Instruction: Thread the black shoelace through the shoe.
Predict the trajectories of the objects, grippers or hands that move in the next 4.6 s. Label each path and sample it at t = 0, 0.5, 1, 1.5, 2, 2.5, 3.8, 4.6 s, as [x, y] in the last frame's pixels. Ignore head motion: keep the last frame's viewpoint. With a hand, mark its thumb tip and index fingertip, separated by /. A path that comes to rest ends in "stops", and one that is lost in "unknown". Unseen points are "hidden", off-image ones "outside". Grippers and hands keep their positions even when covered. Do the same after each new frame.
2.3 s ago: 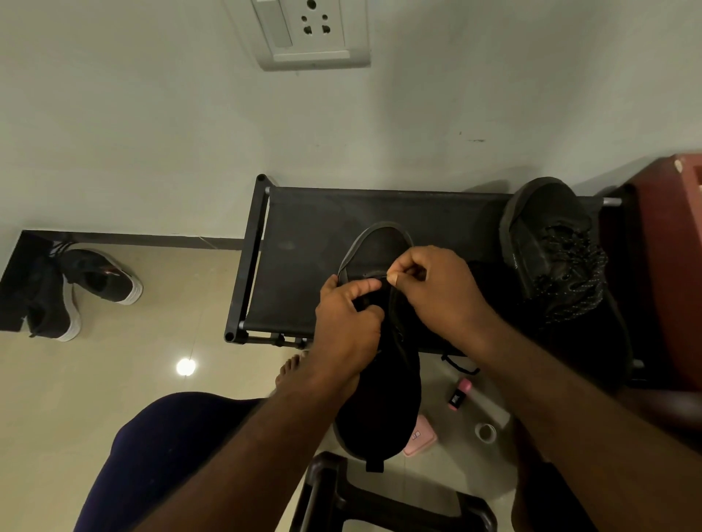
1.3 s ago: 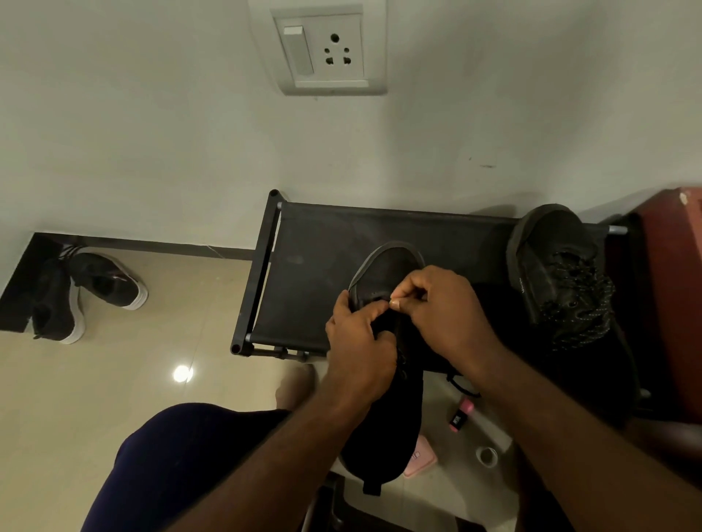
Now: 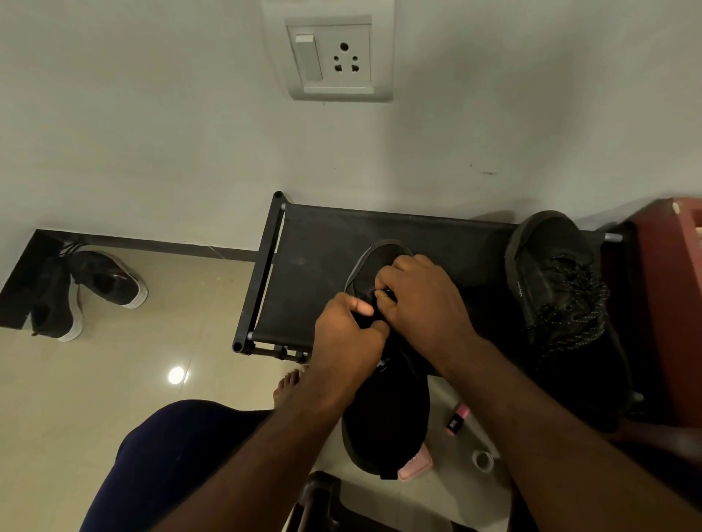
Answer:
black shoelace: [376, 298] [357, 292] [384, 293] [385, 291] [387, 288] [376, 280] [155, 243] [400, 301]
left hand: [382, 323]/[374, 310] [391, 324]/[357, 280] [396, 328]/[382, 297] [394, 318]/[391, 297] [378, 293]/[382, 289] [369, 262]/[370, 272] outside [391, 312]/[395, 313]
right hand: [379, 290]/[382, 290] [359, 284]/[361, 289] [389, 284]/[391, 282] [346, 286]/[348, 294] [391, 294]/[410, 282] [371, 356]/[394, 292] [385, 344]/[388, 320] [434, 294]/[432, 283]

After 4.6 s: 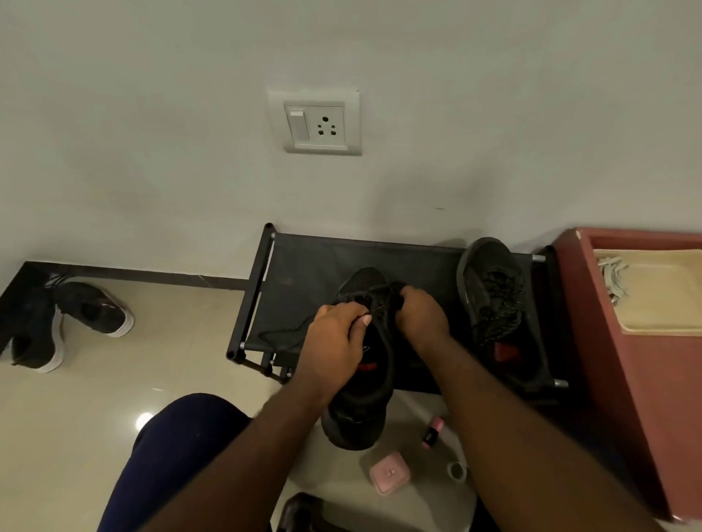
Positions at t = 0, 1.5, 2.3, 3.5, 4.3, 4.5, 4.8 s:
black shoelace: [371, 307] [369, 293] [360, 293] [386, 182] [429, 286] [379, 301] [369, 297]
left hand: [364, 316]/[368, 317] [345, 285]/[344, 298] [343, 279]/[342, 297] outside [347, 216]/[324, 220] [328, 281]/[320, 294] [349, 291]/[341, 300]
right hand: [401, 306]/[400, 298] [387, 273]/[386, 266] [371, 288]/[376, 295] outside [469, 137]/[448, 133] [411, 288]/[403, 292] [396, 314]/[389, 316]

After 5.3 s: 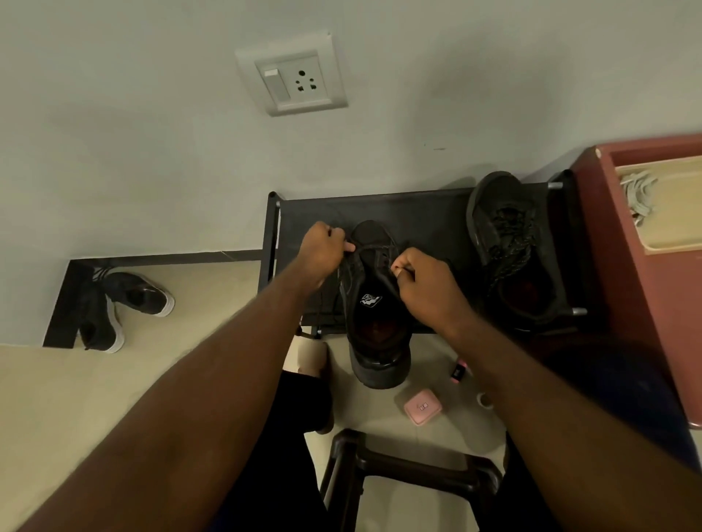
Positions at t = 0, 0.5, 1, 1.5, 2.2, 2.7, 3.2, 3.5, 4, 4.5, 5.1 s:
black sneaker with white tongue logo: [374, 306] [374, 306] [374, 306] [374, 306] [374, 306] [357, 300] [353, 325] [350, 345] [344, 388] [316, 369] [342, 343]
black shoelace: [376, 251] [409, 250] [322, 96] [281, 8] [268, 12] outside outside outside [284, 29] outside [328, 209]
left hand: [335, 231]/[339, 239] [275, 119]/[288, 147] unknown
right hand: [402, 270]/[395, 273] [416, 176]/[401, 172] unknown

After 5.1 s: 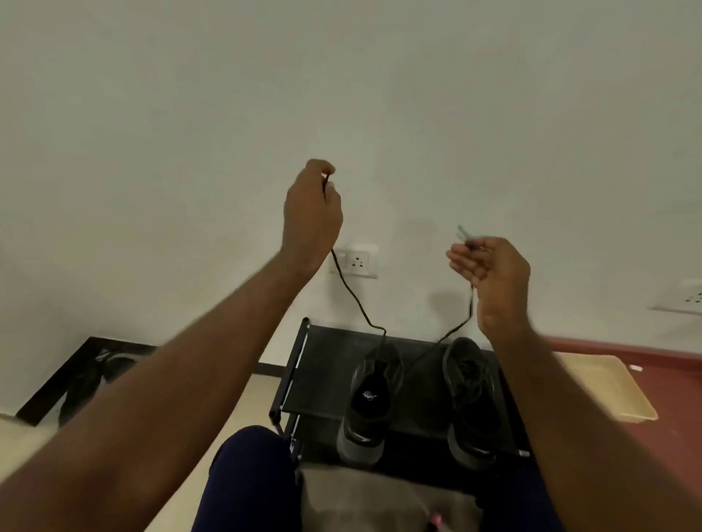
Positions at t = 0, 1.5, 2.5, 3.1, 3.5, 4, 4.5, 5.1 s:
black sneaker with white tongue logo: [371, 403] [369, 403] [372, 426] stops
black shoelace: [378, 327] [376, 351] [383, 376] [390, 379] [392, 380] [387, 380] stops
left hand: [323, 187]/[329, 180] [379, 355]/[364, 353] [392, 390]/[380, 388] [387, 385]/[388, 395] [391, 389]/[389, 399] [384, 388]/[383, 403] [391, 385]/[390, 402] [392, 388]/[386, 405]
right hand: [480, 248]/[467, 248] [380, 367]/[389, 370] [407, 411]/[396, 387] [405, 394]/[406, 375] [411, 379]/[411, 367] [407, 380]/[408, 371] [401, 383]/[402, 375] [398, 388]/[398, 387]

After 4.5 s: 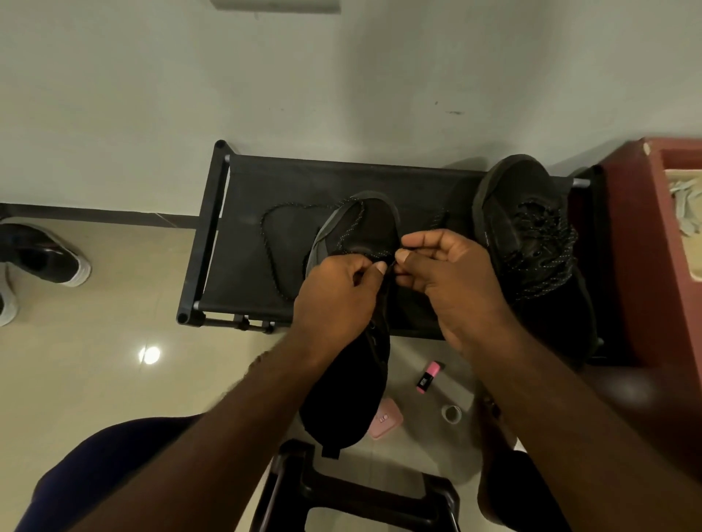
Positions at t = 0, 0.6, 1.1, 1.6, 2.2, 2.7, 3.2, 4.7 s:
black shoelace: [375, 251] [372, 254] [370, 252] [374, 251] [377, 249] [382, 245] [395, 247] [287, 210]
left hand: [381, 260]/[378, 293] [382, 267]/[371, 303] [368, 263]/[371, 292] [368, 259]/[369, 290] [370, 260]/[376, 281] [374, 264]/[383, 268] [371, 263]/[382, 260] [281, 246]/[279, 238]
right hand: [400, 255]/[402, 242] [393, 266]/[393, 265] [376, 267]/[390, 287] [390, 278]/[395, 291] [384, 280]/[401, 301] [418, 248]/[429, 260] [465, 201]/[483, 243] [362, 305]/[374, 230]

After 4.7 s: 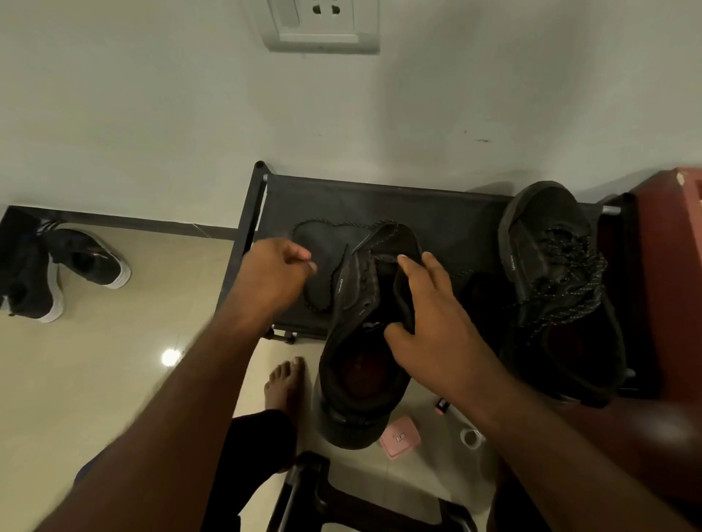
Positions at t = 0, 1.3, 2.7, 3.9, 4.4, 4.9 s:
black sneaker with white tongue logo: [369, 331] [381, 325] [381, 324] [396, 326] [400, 331] [398, 332]
black shoelace: [318, 228] [407, 206] [394, 207] [408, 213] [411, 214] [413, 219]
left hand: [312, 261]/[310, 254] [391, 278]/[364, 265] [374, 263]/[371, 267] [410, 281]/[367, 247] [412, 285]/[370, 247] [414, 286]/[374, 248]
right hand: [386, 321]/[401, 250] [452, 237]/[451, 218] [377, 244]/[381, 243] [410, 247]/[406, 247] [414, 256]/[414, 254] [404, 272]/[413, 259]

